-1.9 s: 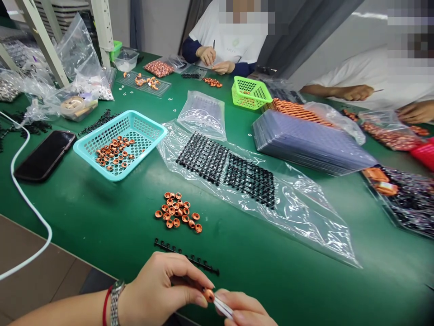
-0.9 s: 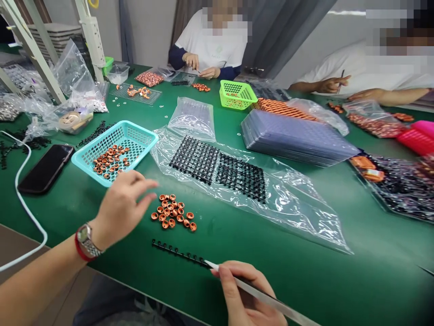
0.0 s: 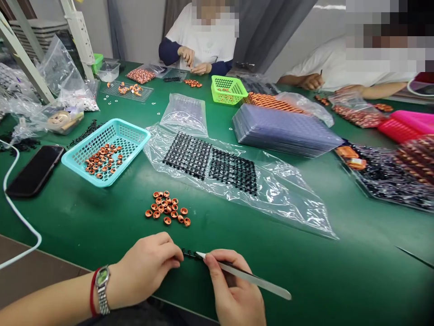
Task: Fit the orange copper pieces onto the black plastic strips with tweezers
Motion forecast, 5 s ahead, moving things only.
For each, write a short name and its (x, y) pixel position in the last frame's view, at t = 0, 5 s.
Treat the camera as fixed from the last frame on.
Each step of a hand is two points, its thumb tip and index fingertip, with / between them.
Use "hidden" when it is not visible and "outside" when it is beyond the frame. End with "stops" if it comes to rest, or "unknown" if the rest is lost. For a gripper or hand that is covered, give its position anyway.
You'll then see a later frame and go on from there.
black plastic strip: (186, 253) (176, 255)
left hand: (171, 256)/(180, 265) (190, 286)/(196, 276)

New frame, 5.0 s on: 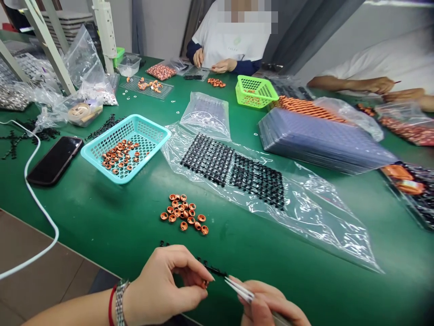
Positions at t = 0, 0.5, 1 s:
left hand: (206, 297)/(213, 288) (140, 177)/(147, 168) (162, 221)/(165, 227)

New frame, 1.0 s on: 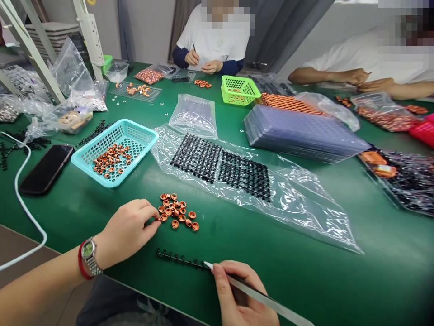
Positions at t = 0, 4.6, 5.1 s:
orange copper piece: (157, 217) (194, 288) (186, 272)
left hand: (156, 222)/(158, 227) (209, 305)/(205, 289) (191, 283)/(194, 259)

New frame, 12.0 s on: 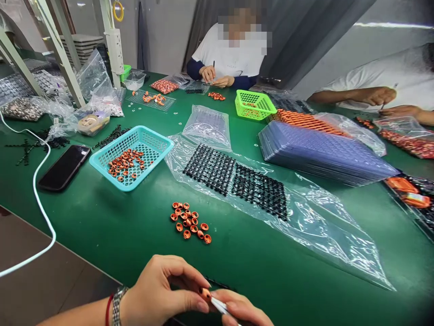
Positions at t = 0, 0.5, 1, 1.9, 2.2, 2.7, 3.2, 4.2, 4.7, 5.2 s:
metal tweezers: hidden hidden hidden (223, 297) (198, 293) (242, 296) (238, 294) (206, 301) (251, 300) (245, 294)
black plastic strip: (213, 283) (213, 283) (213, 283) hidden hidden hidden hidden (190, 260) stops
orange copper piece: (205, 293) (204, 280) (185, 247) hidden hidden hidden hidden hidden (182, 269) (183, 270)
left hand: (217, 315)/(209, 295) (221, 302)/(202, 278) (179, 250)/(189, 254) (183, 263)/(187, 272) (182, 264)/(186, 273) (183, 265)/(186, 275) (181, 263)/(187, 272) (181, 260)/(188, 271) (180, 261)/(186, 273) (179, 261)/(185, 273)

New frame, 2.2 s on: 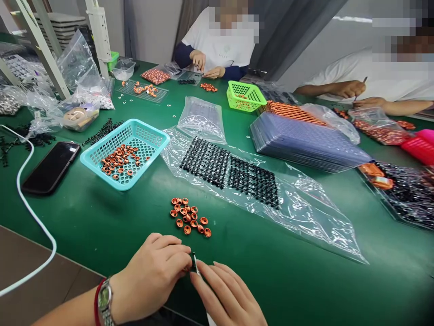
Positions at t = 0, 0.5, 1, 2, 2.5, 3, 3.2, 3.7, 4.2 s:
metal tweezers: (203, 290) (245, 288) (242, 288) (211, 297) (254, 292) (248, 287) stops
right hand: (212, 291)/(192, 276) (205, 263)/(204, 263) (204, 263)/(202, 264) (214, 289)/(193, 273) (213, 263)/(211, 264) (208, 260)/(208, 261) stops

